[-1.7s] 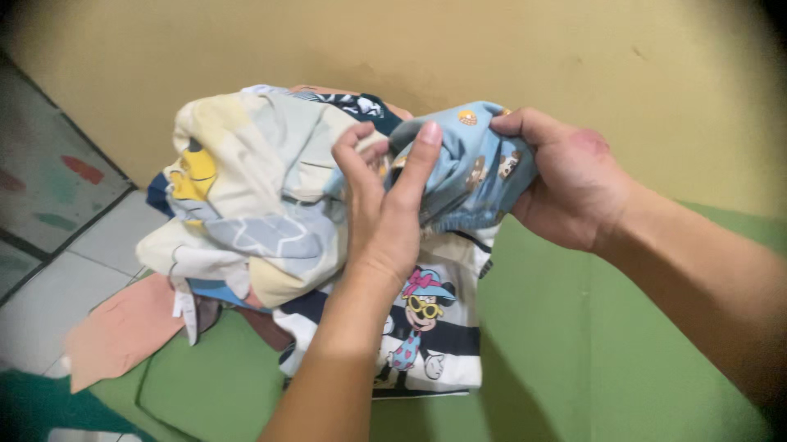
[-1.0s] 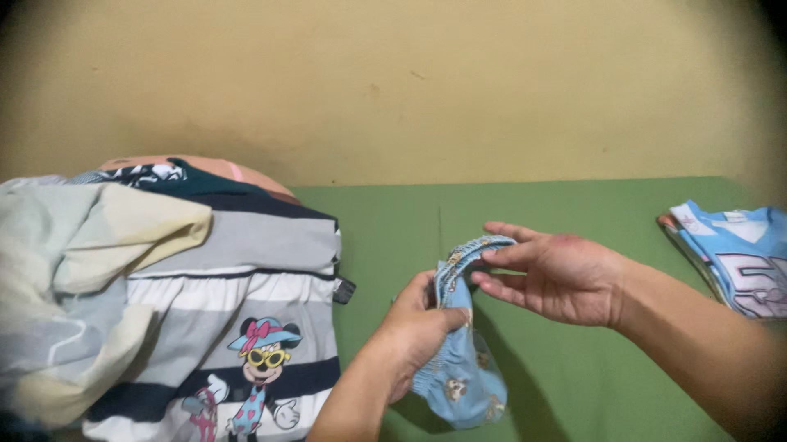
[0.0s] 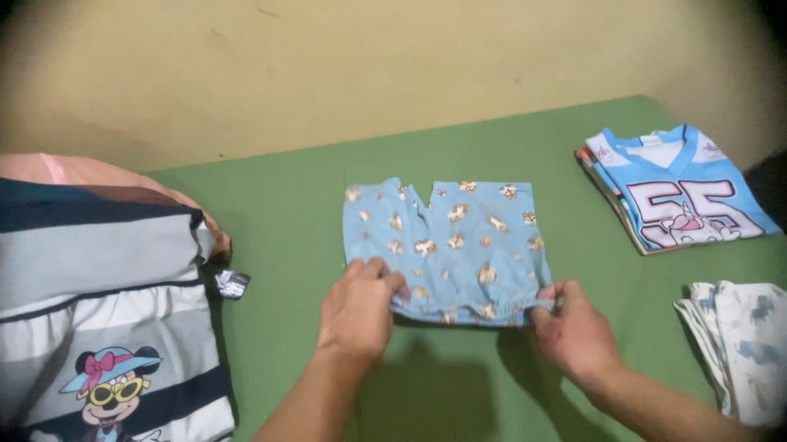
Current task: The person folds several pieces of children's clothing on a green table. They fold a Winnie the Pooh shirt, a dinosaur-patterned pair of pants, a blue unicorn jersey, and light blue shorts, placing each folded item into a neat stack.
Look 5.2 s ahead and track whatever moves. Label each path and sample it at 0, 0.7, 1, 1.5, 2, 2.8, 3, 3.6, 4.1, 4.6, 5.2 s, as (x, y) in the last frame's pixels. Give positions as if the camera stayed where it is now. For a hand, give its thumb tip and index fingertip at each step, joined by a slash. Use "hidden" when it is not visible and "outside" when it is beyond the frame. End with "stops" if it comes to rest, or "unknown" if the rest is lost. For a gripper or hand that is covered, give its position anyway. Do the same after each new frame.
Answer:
light blue chipmunk-print shorts: (448, 255) (453, 323) (454, 326) (463, 319) (463, 336) (457, 313) (458, 310) (457, 303) (459, 298) (463, 299) (458, 309)
left hand: (373, 303)/(401, 293) (365, 343)/(349, 326) (378, 286)/(347, 262) (377, 237)/(349, 247) (370, 239)/(360, 239) (443, 304)/(422, 259) (418, 298)/(386, 259) (502, 377)/(458, 301) (505, 398)/(512, 380) (506, 349)/(488, 302) (424, 336)/(401, 295)
right hand: (536, 305)/(545, 294) (527, 340)/(536, 334) (550, 271)/(573, 243) (562, 235)/(578, 218) (434, 248)/(437, 229) (475, 296)/(456, 264) (506, 263)/(497, 228) (537, 269)/(529, 237) (540, 223)/(554, 210) (508, 329)/(488, 288) (492, 335)/(465, 301)

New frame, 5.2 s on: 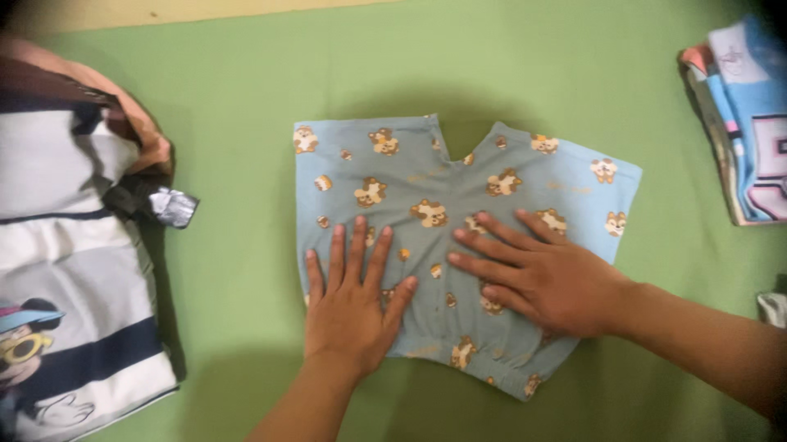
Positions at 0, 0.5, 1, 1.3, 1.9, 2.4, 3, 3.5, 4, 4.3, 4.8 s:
light blue chipmunk-print shorts: (453, 246) (460, 241) (457, 251) (467, 258) (505, 246) (504, 221) (521, 238) (532, 249) (526, 266) (530, 269) (530, 278)
left hand: (407, 280)/(382, 226) (327, 263)/(271, 236) (327, 308)/(296, 306) (347, 333)/(327, 325) (424, 363)/(414, 318) (531, 361)/(518, 321) (562, 405)/(551, 346) (517, 386)/(511, 341) (483, 269)/(469, 244) (485, 183)/(456, 169) (496, 189)/(479, 180)
right hand: (494, 287)/(464, 242) (470, 140)/(476, 98) (357, 153)/(315, 112) (353, 161)/(311, 115) (473, 115)/(465, 106) (589, 145)/(573, 138) (607, 163)/(607, 159) (546, 345)/(514, 302) (571, 180)/(573, 147) (515, 171)/(512, 125) (514, 159)/(520, 153)

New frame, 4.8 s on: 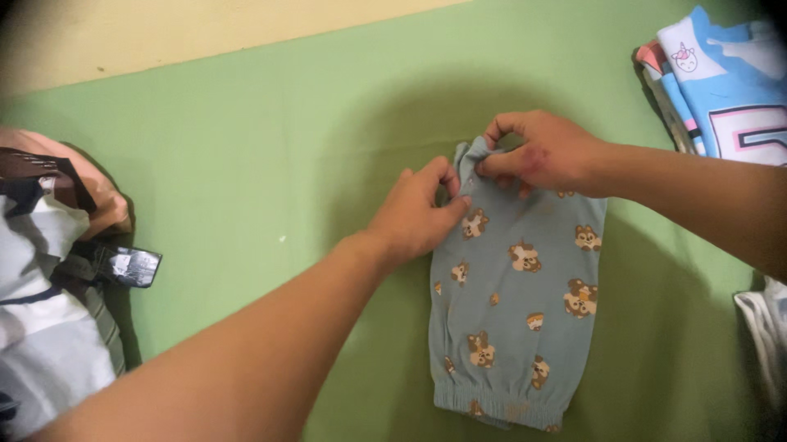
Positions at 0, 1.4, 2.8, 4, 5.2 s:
light blue chipmunk-print shorts: (516, 289) (499, 263) (521, 289) (514, 325) (509, 280)
left hand: (468, 203)/(450, 194) (481, 252)/(490, 195) (435, 371)/(469, 315) (484, 390)/(487, 331) (501, 256)/(447, 216)
right hand: (483, 170)/(490, 162) (514, 257)/(505, 202) (530, 416)/(512, 356) (530, 310)/(520, 295) (513, 268)/(534, 217)

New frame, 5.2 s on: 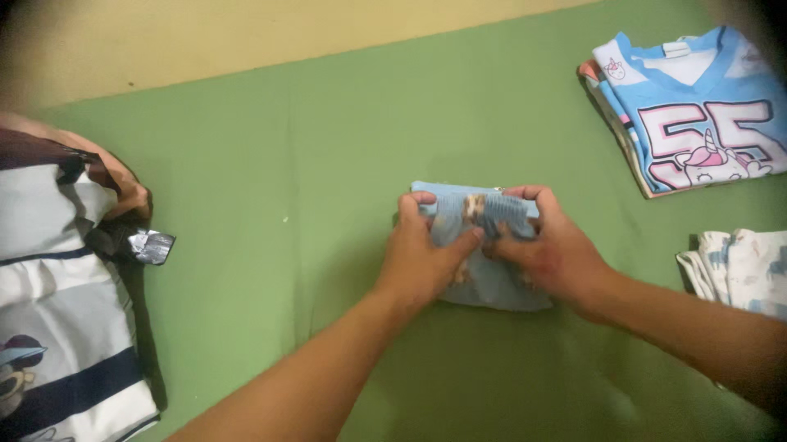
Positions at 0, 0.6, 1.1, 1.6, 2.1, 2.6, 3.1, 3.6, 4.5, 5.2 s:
light blue chipmunk-print shorts: (480, 246) (483, 230) (475, 228) (475, 231) (471, 236) (474, 236) (474, 236) (470, 186) (481, 150) (434, 226)
left hand: (476, 235)/(431, 206) (455, 211)/(458, 205) (432, 235)/(413, 207) (429, 257)/(434, 211) (459, 277)/(450, 223) (416, 269)/(404, 220) (398, 259)/(363, 228) (420, 186)/(407, 185) (432, 172)/(445, 173) (379, 208)/(357, 191)
right hand: (489, 248)/(506, 207) (495, 217)/(489, 230) (495, 225)/(513, 208) (517, 231)/(520, 191) (472, 274)/(467, 222) (533, 261)/(543, 211) (549, 264)/(570, 228) (509, 175)/(508, 170) (452, 268)/(447, 236) (480, 186)/(478, 157)

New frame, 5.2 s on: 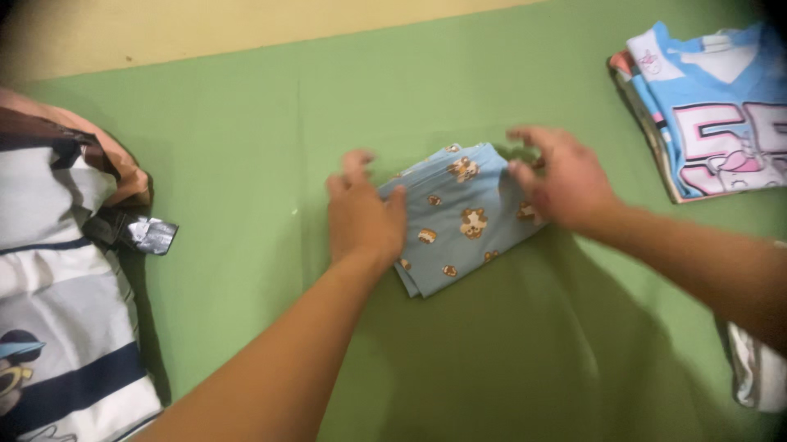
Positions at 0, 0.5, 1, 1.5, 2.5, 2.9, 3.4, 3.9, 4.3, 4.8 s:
light blue chipmunk-print shorts: (461, 219) (468, 219) (466, 200) (468, 210) (655, 229) outside outside outside outside outside
left hand: (396, 192)/(373, 172) (408, 198)/(396, 189) (450, 229)/(453, 178) (458, 248)/(439, 193) (611, 203)/(644, 204) outside (770, 322)/(733, 302) (723, 356)/(686, 322) outside (740, 389)/outside
right hand: (508, 175)/(508, 143) (500, 156)/(505, 156) (487, 221)/(483, 190) (522, 213)/(557, 179) (739, 306)/(736, 266) outside outside outside outside outside

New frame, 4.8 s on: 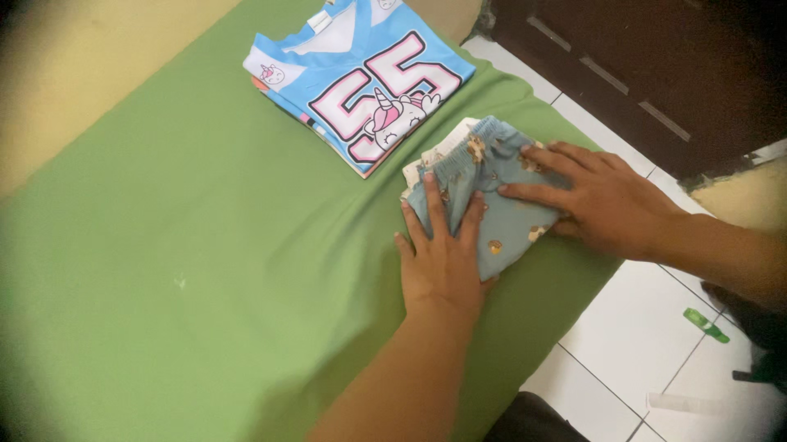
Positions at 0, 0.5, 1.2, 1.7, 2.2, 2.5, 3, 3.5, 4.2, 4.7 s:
pastel Winnie the Pooh pants: hidden hidden outside outside outside outside outside outside outside (82, 420)
left hand: (491, 284)/(477, 193) (456, 371)/(420, 277) outside unknown
right hand: (544, 240)/(499, 191) (488, 339)/(443, 294) outside outside unknown

